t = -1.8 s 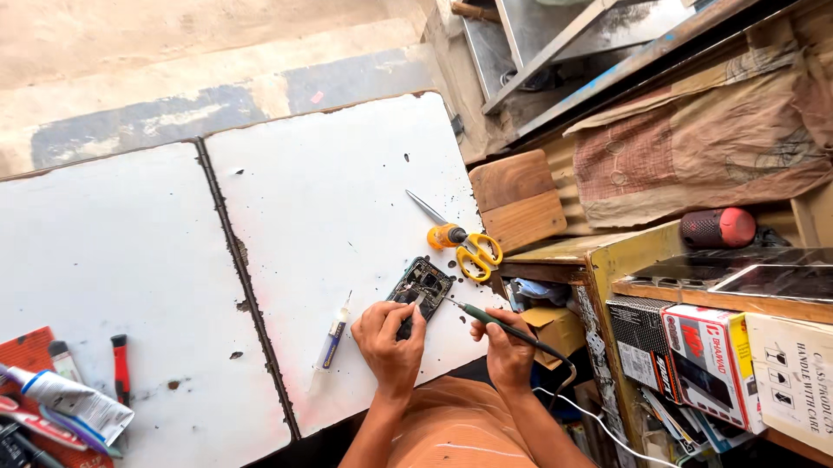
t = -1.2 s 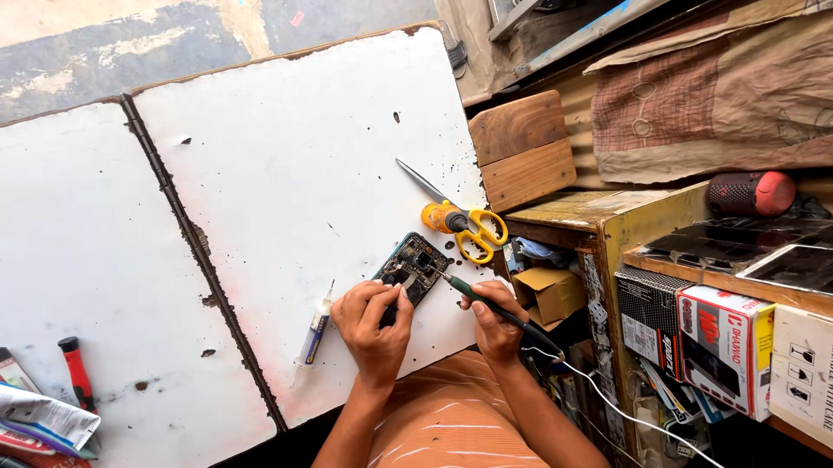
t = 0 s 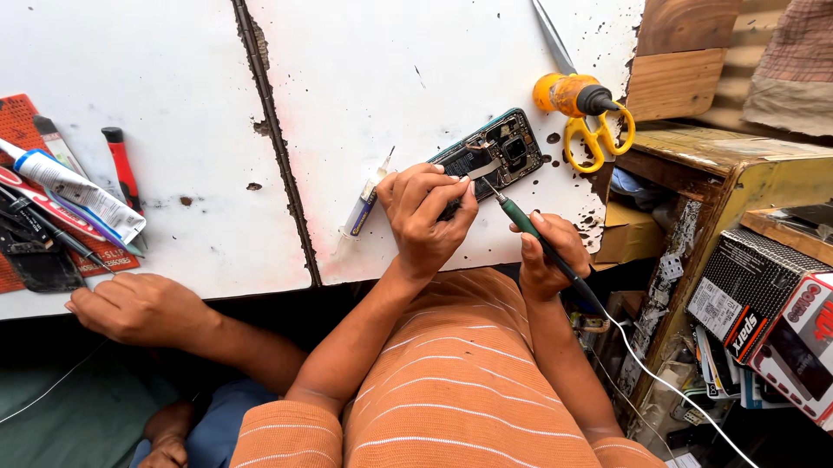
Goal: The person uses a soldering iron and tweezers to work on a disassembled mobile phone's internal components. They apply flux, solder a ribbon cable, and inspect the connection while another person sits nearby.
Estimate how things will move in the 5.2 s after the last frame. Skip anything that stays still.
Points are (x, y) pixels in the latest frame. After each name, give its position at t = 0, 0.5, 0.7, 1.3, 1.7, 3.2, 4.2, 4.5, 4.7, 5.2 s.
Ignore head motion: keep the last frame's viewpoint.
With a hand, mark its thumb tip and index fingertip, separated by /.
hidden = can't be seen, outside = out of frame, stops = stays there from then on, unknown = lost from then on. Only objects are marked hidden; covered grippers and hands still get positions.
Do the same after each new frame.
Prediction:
green and black soldering iron: (543, 246) (541, 246) (541, 245) (541, 245) (542, 245) (631, 274) (615, 281) (591, 266) (550, 251) (522, 226)
left hand: (470, 184)/(465, 187) (473, 184)/(468, 188) (473, 183)/(468, 186) (474, 184)/(469, 187) (475, 183)/(469, 186) (462, 184)/(458, 185) (467, 184)/(463, 177) (472, 181)/(469, 175) (475, 191)/(473, 183) (476, 207)/(473, 198)
right hand: (524, 232)/(536, 217) (519, 233)/(531, 216) (518, 233)/(529, 216) (517, 232)/(529, 216) (520, 233)/(531, 216) (638, 279)/(636, 266) (607, 279)/(610, 256) (570, 252)/(580, 236) (519, 239)/(526, 234) (485, 208)/(493, 204)

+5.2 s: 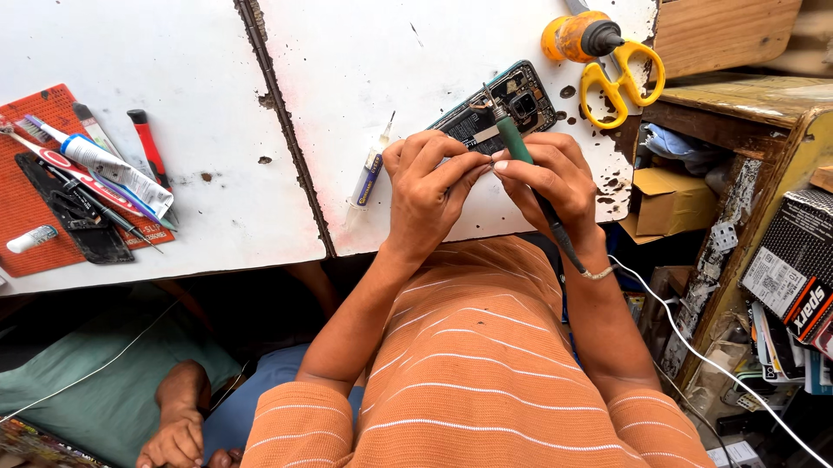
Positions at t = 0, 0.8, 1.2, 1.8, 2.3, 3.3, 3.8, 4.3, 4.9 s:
green and black soldering iron: (535, 186) (565, 181) (591, 221) (571, 218) (576, 216) (569, 215) (575, 217) (570, 215) (575, 222)
left hand: (487, 168)/(483, 159) (479, 161)/(476, 157) (488, 148)/(484, 149) (493, 142)/(489, 145) (495, 142)/(491, 146) unknown
right hand: (497, 169)/(501, 163) (522, 168)/(540, 160) (567, 209)/(583, 183) (547, 195)/(568, 183) (545, 191)/(561, 178) (539, 188)/(554, 176) (547, 193)/(561, 180) (540, 190)/(556, 177) (547, 200)/(563, 187)

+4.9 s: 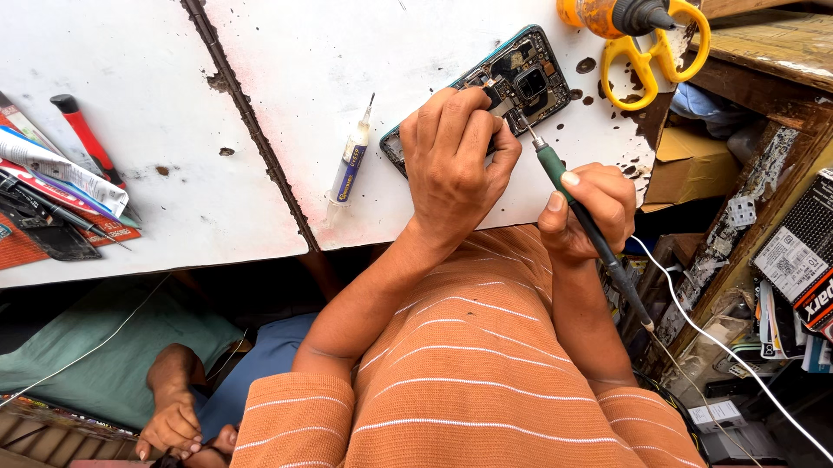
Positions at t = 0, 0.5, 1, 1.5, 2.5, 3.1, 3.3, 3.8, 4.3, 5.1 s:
right hand: (554, 192)/(574, 177) (553, 186)/(573, 171) (547, 183)/(567, 168) (547, 183)/(566, 168) (551, 191)/(542, 187) (555, 182)/(551, 175) stops

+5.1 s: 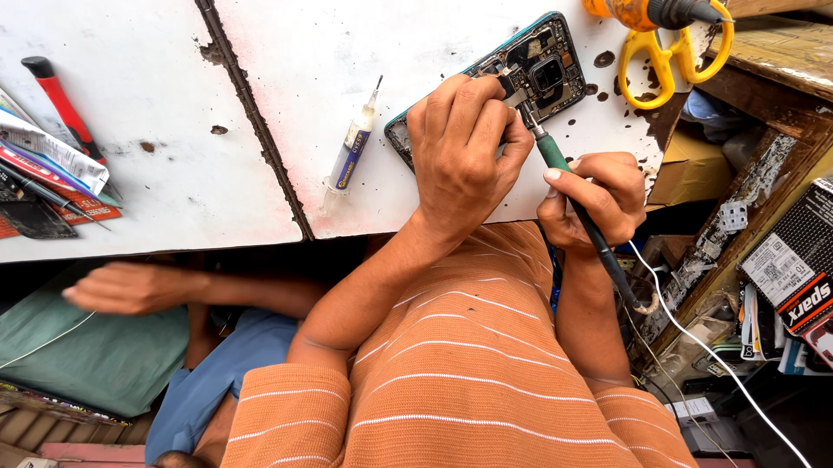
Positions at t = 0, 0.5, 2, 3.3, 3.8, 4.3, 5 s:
green and black soldering iron: (578, 205) (586, 210) (591, 215) (589, 206) (591, 208) stops
left hand: (511, 112)/(507, 120) (512, 112)/(507, 120) (523, 144)/(516, 130) (513, 138)/(521, 137) (512, 137)/(518, 133) (516, 140)/(514, 130) (506, 133)/(509, 123)
right hand: (559, 180)/(554, 174) (567, 181)/(566, 180) (564, 193)/(581, 195) (566, 187)/(580, 195) (568, 190)/(581, 197) stops

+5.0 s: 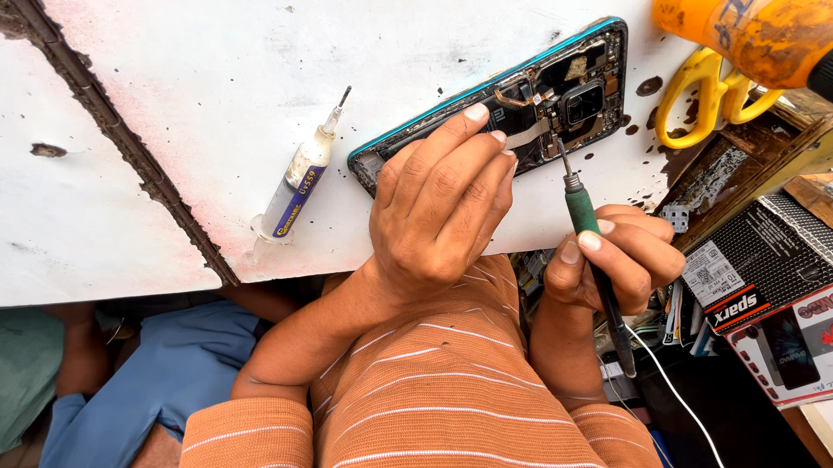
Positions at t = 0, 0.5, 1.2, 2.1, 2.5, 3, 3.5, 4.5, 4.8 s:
green and black soldering iron: (595, 260) (593, 259) (593, 261) (660, 449) outside hidden hidden hidden hidden
opened teal smartphone: (495, 122) (495, 122) (495, 122) (495, 122) (495, 122) (495, 122) (495, 122) (482, 161) (520, 262)
left hand: (502, 159)/(511, 151) (510, 165)/(508, 158) (508, 165)/(504, 158) (519, 285)/(540, 293) (542, 275)/(557, 281) (517, 361)/(530, 372) (454, 247)/(431, 243) (458, 207)/(405, 132) (529, 307)/(444, 282)
right hand: (567, 233)/(584, 242) (568, 228)/(585, 233) (567, 233)/(585, 234) (667, 450)/(674, 431) outside unknown

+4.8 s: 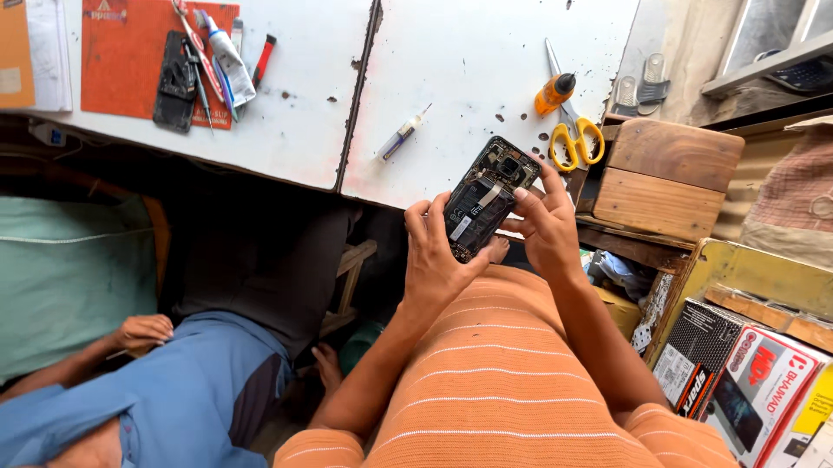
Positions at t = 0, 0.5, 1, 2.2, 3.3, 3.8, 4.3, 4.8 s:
opened teal smartphone: (485, 199) (480, 258) (462, 255) (424, 206) (433, 202) stops
left hand: (491, 252)/(445, 193) (469, 270)/(456, 236) (463, 264)/(447, 235) (426, 209)/(405, 191) (427, 226)/(413, 185) (434, 265)/(411, 190) stops
right hand: (524, 192)/(525, 157) (505, 236)/(502, 182) (478, 246)/(492, 179) (466, 269)/(461, 253) (466, 272)/(464, 258) (466, 270)/(465, 255) (466, 271)/(466, 259) (481, 266)/(476, 256)

